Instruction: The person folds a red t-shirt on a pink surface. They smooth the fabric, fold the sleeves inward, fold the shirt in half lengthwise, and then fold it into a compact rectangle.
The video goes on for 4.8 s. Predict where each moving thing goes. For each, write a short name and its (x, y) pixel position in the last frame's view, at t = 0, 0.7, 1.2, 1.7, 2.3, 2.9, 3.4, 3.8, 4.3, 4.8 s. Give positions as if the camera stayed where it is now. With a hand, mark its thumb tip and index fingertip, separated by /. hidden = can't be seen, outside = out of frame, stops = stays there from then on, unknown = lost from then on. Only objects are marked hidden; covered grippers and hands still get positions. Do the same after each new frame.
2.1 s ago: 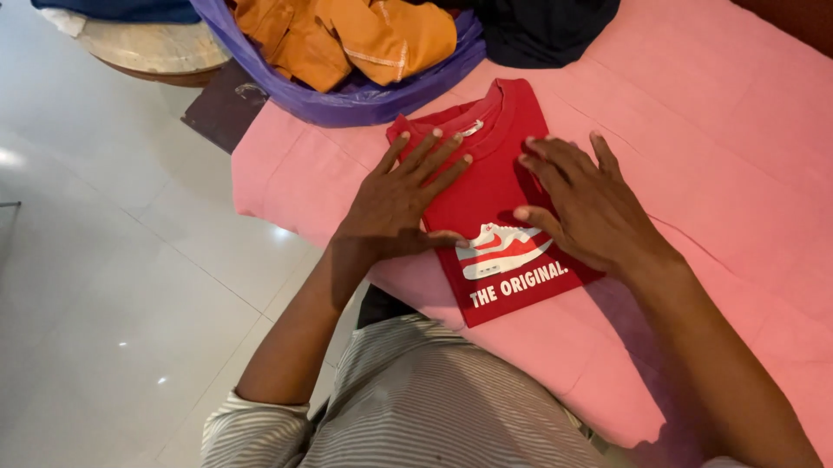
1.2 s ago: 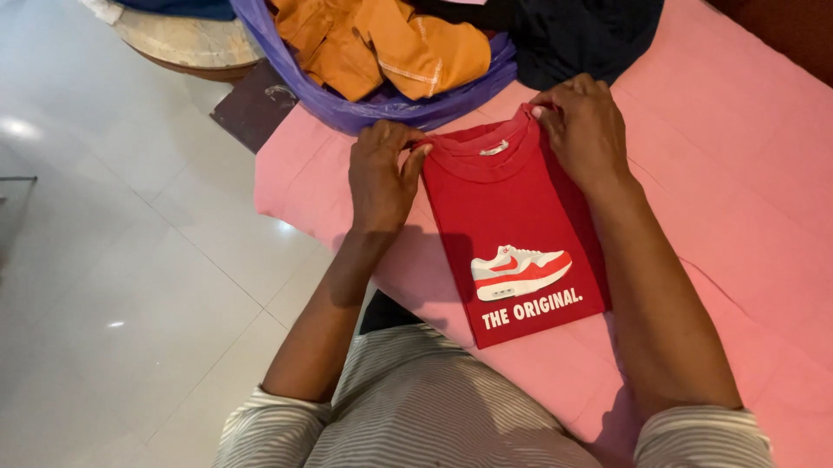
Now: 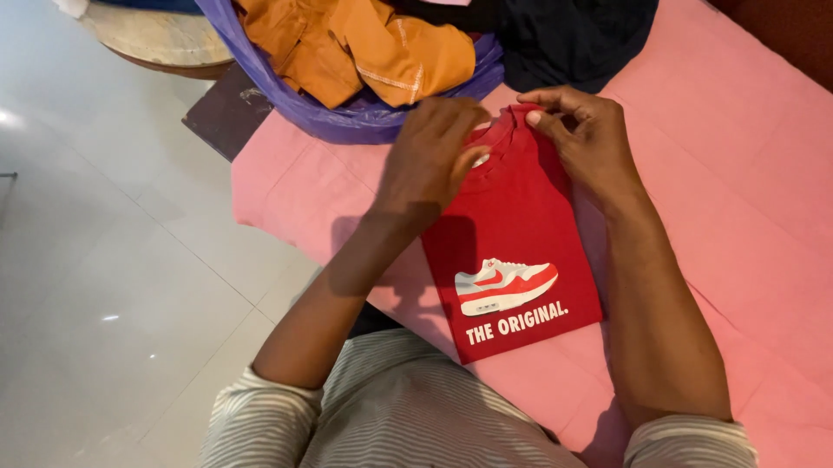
left hand: (487, 153)/(486, 119) (538, 100)/(533, 117) (538, 116)/(525, 113) (545, 115)/(523, 110) (544, 95)/(528, 69) (474, 243)/(464, 198) (487, 311)/(499, 233) (485, 339)/(507, 253) (462, 299)/(463, 217) (459, 276)/(456, 192)
right hand: (531, 112)/(519, 95) (536, 128)/(556, 74) (531, 146)/(561, 94) (539, 151)/(542, 129) (534, 127)/(537, 120) (485, 169)/(494, 109) (498, 171)/(519, 85) (482, 208)/(489, 142) (471, 338)/(467, 256) (466, 351)/(458, 273)

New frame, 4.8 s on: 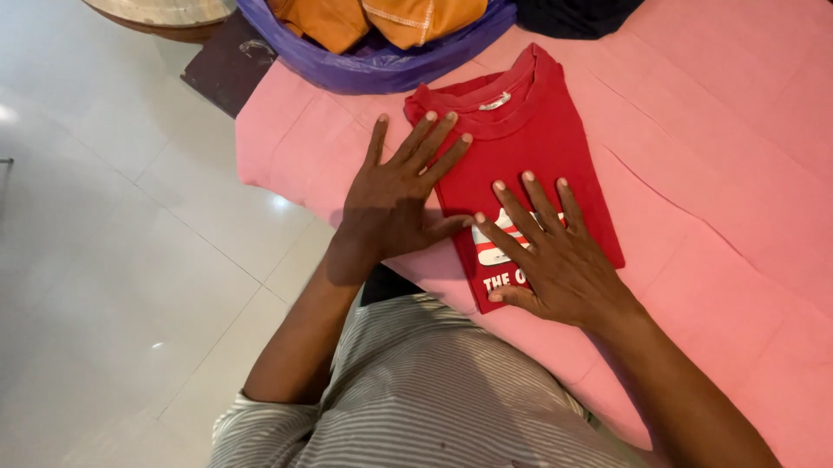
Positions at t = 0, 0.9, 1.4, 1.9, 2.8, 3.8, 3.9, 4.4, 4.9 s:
red t-shirt with sneaker print: (514, 179) (514, 179) (510, 186) (515, 182) (514, 184) (574, 180) (613, 182) outside outside
left hand: (475, 224)/(470, 135) (501, 273)/(510, 178) (407, 93)/(402, 65) (426, 88)/(388, 35) (450, 140)/(394, 111) (492, 123)/(544, 117) (535, 166)/(561, 146) outside outside
right hand: (486, 296)/(476, 217) (510, 176)/(530, 106) (473, 113)/(470, 93) (438, 111)/(452, 111) (568, 93)/(587, 99) (656, 106)/(678, 44) (748, 132)/(779, 62) outside unknown

